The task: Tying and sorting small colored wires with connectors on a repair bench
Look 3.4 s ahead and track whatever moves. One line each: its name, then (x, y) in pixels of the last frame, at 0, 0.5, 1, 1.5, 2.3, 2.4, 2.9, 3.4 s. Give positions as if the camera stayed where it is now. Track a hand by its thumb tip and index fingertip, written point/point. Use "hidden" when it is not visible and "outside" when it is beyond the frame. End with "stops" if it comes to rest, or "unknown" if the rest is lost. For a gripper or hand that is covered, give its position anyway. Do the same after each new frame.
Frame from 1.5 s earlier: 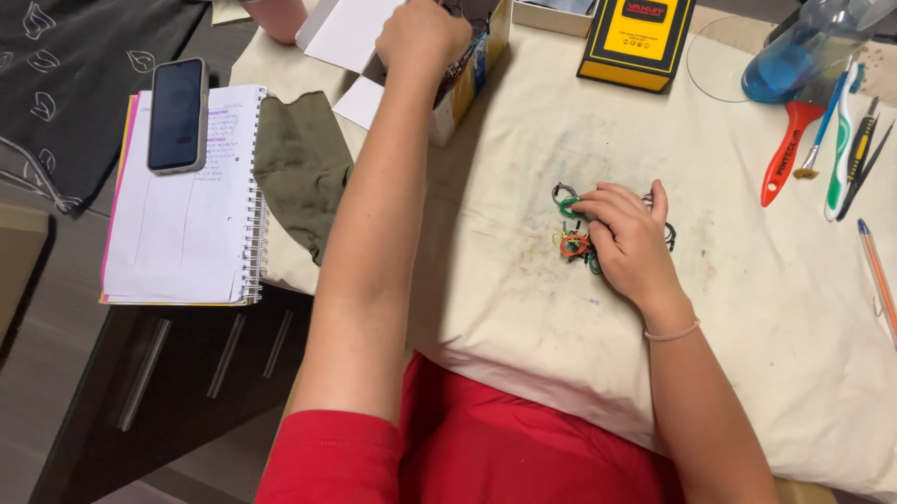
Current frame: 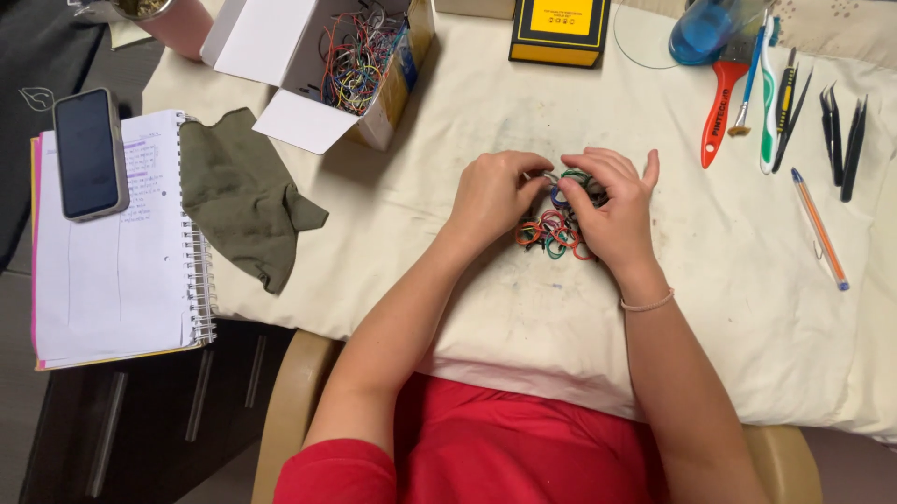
gray jumper wire with black connectors: (552, 181) (566, 165) (579, 178) (567, 176) (570, 176) (565, 166) (593, 162) (574, 138)
left hand: (543, 182)/(550, 166) (557, 171)/(564, 160) (567, 184)/(575, 173) (555, 178)/(558, 171) (561, 175)/(566, 175) (550, 162)/(556, 161) (547, 161)/(556, 152) (473, 119)/(480, 120)
right hand: (562, 177)/(564, 162) (573, 175)/(578, 157) (587, 170)/(610, 152) (569, 185)/(559, 184) (572, 181)/(575, 179) (580, 175)/(581, 176) (680, 148)/(686, 151) (694, 151)/(699, 157)

